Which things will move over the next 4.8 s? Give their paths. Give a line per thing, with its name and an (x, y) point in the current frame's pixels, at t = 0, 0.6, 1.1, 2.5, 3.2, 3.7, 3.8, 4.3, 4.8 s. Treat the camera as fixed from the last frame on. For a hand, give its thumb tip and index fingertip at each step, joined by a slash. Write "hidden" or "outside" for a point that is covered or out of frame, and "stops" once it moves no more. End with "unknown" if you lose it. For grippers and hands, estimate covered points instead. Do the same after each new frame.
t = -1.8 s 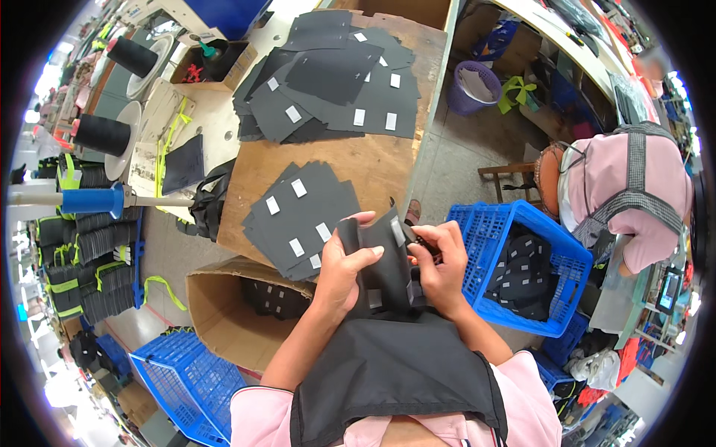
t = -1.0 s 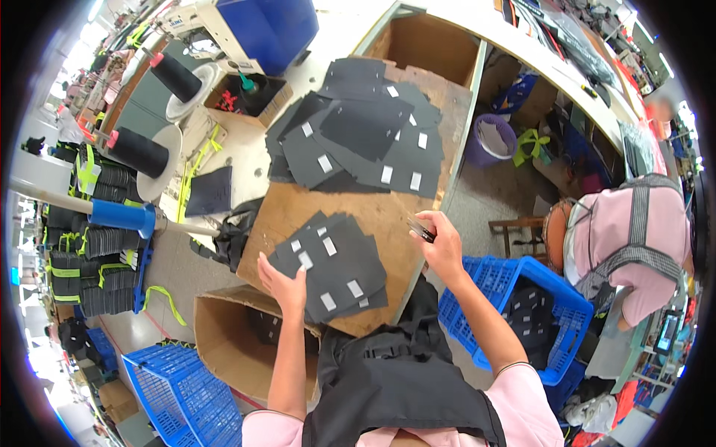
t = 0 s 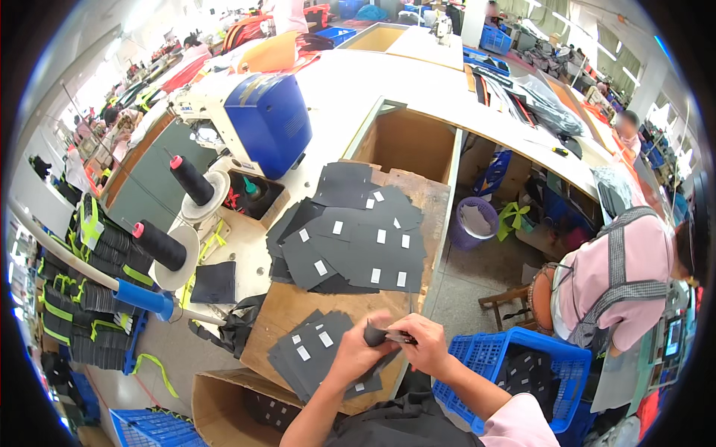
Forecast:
thread snips with orange loop: (401, 336) (410, 372) (404, 376) (412, 380) stops
dark gray fabric panel with white patches: (377, 334) (378, 395) (381, 406) (391, 406) stops
left hand: (396, 344)/(378, 310) (389, 376)/(384, 356) (391, 389)/(385, 369) (381, 374)/(376, 369) (385, 378)/(377, 364) stops
right hand: (400, 337)/(393, 330) (406, 378)/(409, 362) (407, 381)/(406, 372) (411, 386)/(415, 377) stops

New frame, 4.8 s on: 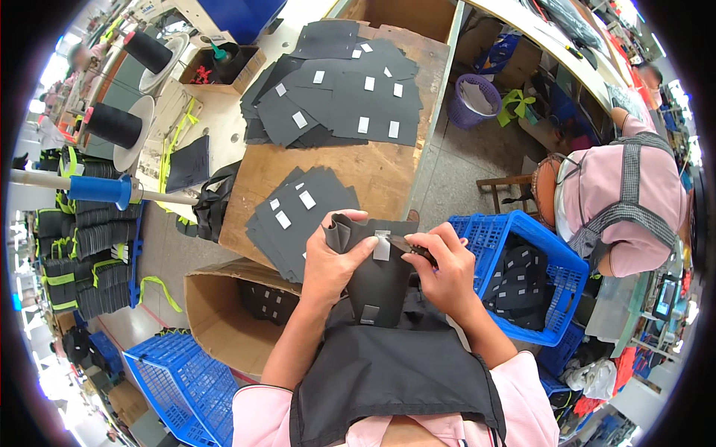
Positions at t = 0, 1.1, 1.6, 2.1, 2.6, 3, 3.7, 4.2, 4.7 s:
thread snips with orange loop: (408, 247) (424, 227) (427, 243) (406, 250) (413, 232) (406, 231) (409, 174) (400, 91) (419, 146)
dark gray fabric panel with white patches: (376, 274) (362, 227) (360, 266) (361, 272) (368, 262) (373, 268) (310, 214) stops
dark gray fabric panel with white patches: (380, 106) (380, 106) (380, 106) (380, 106) (380, 106) (380, 106) (380, 106) (381, 109) (377, 153)
left hand: (376, 241)/(364, 217) (283, 220)/(222, 204) (370, 245)/(368, 236) (381, 253)/(373, 240) (368, 250)/(366, 238) (366, 234)/(361, 223) (286, 218)/(252, 206) (316, 238)/(287, 209) (361, 157)/(340, 119)
right hand: (409, 255)/(413, 239) (415, 228)/(424, 230) (415, 251)/(425, 222) (400, 256)/(404, 238) (403, 235)/(401, 200) (389, 236)/(394, 226) (402, 180)/(408, 162) (398, 102)/(405, 87) (407, 157)/(411, 142)

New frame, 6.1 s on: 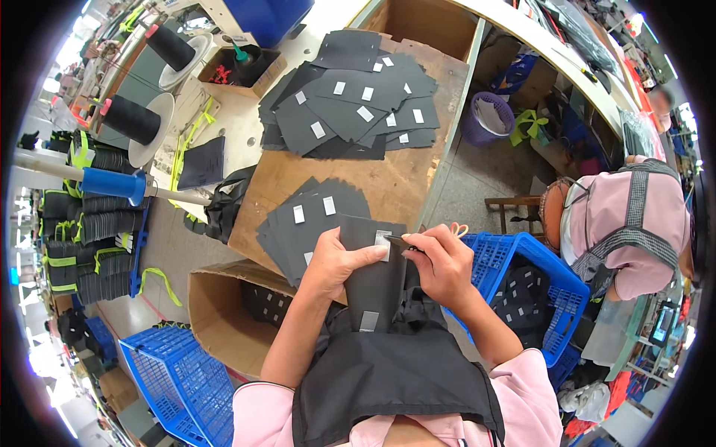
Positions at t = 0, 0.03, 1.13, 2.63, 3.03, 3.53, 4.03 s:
thread snips with orange loop: (405, 244) (407, 245) (429, 257) (409, 259) (439, 278) (417, 232) (412, 263)
dark gray fabric panel with white patches: (374, 274) (374, 274) (388, 285) (386, 286) (365, 231) (401, 251) (370, 279)
left hand: (384, 249)/(380, 237) (384, 249)/(381, 238) (382, 249)/(370, 240) (382, 250)/(369, 240) (326, 213)/(318, 204) (400, 274)/(374, 189) (383, 263)/(387, 248)
right hand: (409, 252)/(410, 239) (408, 252)/(410, 239) (421, 264)/(428, 245) (417, 271)/(419, 258) (422, 282)/(423, 265) (403, 251)/(403, 247) (409, 270)/(413, 252)

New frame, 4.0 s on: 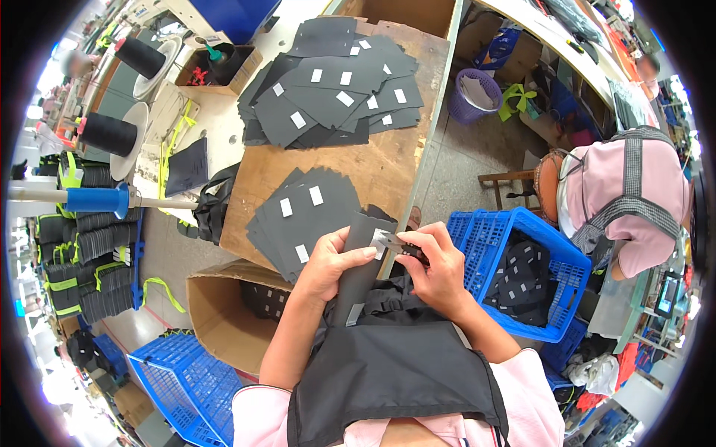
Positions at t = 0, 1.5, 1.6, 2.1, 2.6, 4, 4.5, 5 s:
thread snips with orange loop: (404, 247) (407, 253) (412, 248) (406, 245) (423, 247) (383, 232) (401, 156) (358, 95)
dark gray fabric panel with white patches: (360, 268) (379, 267) (379, 267) (378, 265) (381, 267) (371, 254) (320, 229) (309, 215)
left hand: (373, 250)/(377, 234) (369, 239)/(360, 224) (370, 241)/(361, 223) (370, 239)/(359, 223) (375, 240)/(363, 220) (365, 235)/(355, 219) (292, 224)/(258, 209) (328, 231)/(305, 207)
right hand: (402, 255)/(404, 235) (410, 263)/(408, 247) (413, 255)/(412, 240) (402, 254)/(409, 238) (408, 249)/(413, 230) (382, 239)/(386, 222) (391, 166)/(400, 146) (369, 99)/(365, 87)

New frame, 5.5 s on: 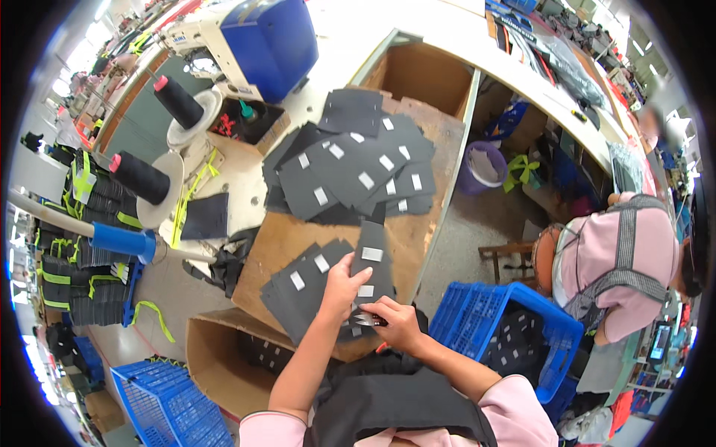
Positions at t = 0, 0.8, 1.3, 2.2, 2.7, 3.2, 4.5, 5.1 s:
thread snips with orange loop: (370, 320) (415, 329) (419, 334) (421, 333) (433, 327) (410, 343) (388, 300) (400, 308)
dark gray fabric panel with white patches: (371, 272) (402, 355) (403, 358) (401, 352) (409, 352) (379, 353) (363, 348) (357, 333)
left hand: (371, 270)/(367, 251) (395, 335)/(396, 324) (397, 339)/(399, 329) (388, 334)/(392, 324) (381, 346)/(386, 332) (378, 348)/(385, 332) (339, 364)/(339, 341) (314, 318)/(319, 299)
right hand: (370, 318)/(363, 306) (426, 335)/(422, 323) (426, 341)/(425, 329) (418, 342)/(424, 333) (418, 339)/(427, 329) (413, 349)/(414, 336) (374, 318)/(368, 309) (386, 318)/(386, 309)

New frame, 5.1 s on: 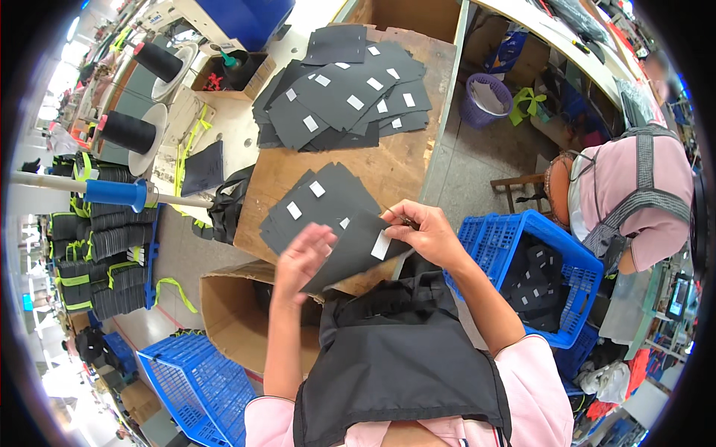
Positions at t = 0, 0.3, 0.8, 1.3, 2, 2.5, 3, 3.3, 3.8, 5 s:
thread snips with orange loop: (401, 221) (390, 212) (391, 249) (413, 224) (404, 232) (385, 227) (389, 231) (390, 233) (376, 205) (408, 163)
dark gray fabric panel with white patches: (352, 248) (364, 254) (358, 268) (362, 262) (373, 262) (365, 260) (365, 263) (364, 261) (331, 229) hidden
stack of dark gray fabric panels: (314, 212) (314, 212) (314, 212) (314, 212) (314, 212) (314, 212) (314, 212) (314, 212) (324, 225) hidden
left hand: (311, 242)/(318, 225) (368, 251)/(366, 240) (379, 256)/(374, 245) (368, 247)/(364, 238) (367, 231)/(367, 224) (366, 236)/(369, 229) (368, 238)/(371, 227) (367, 238)/(368, 227) (311, 236)/(267, 238) (255, 274)/(221, 278)
right hand: (386, 233)/(386, 224) (387, 223)/(381, 209) (398, 259)/(394, 239) (403, 232)/(400, 215) (401, 240)/(402, 220) (400, 232)/(390, 218) (406, 236)/(397, 224) (402, 238)/(398, 227) (374, 211)/(377, 187) (396, 167)/(396, 174)

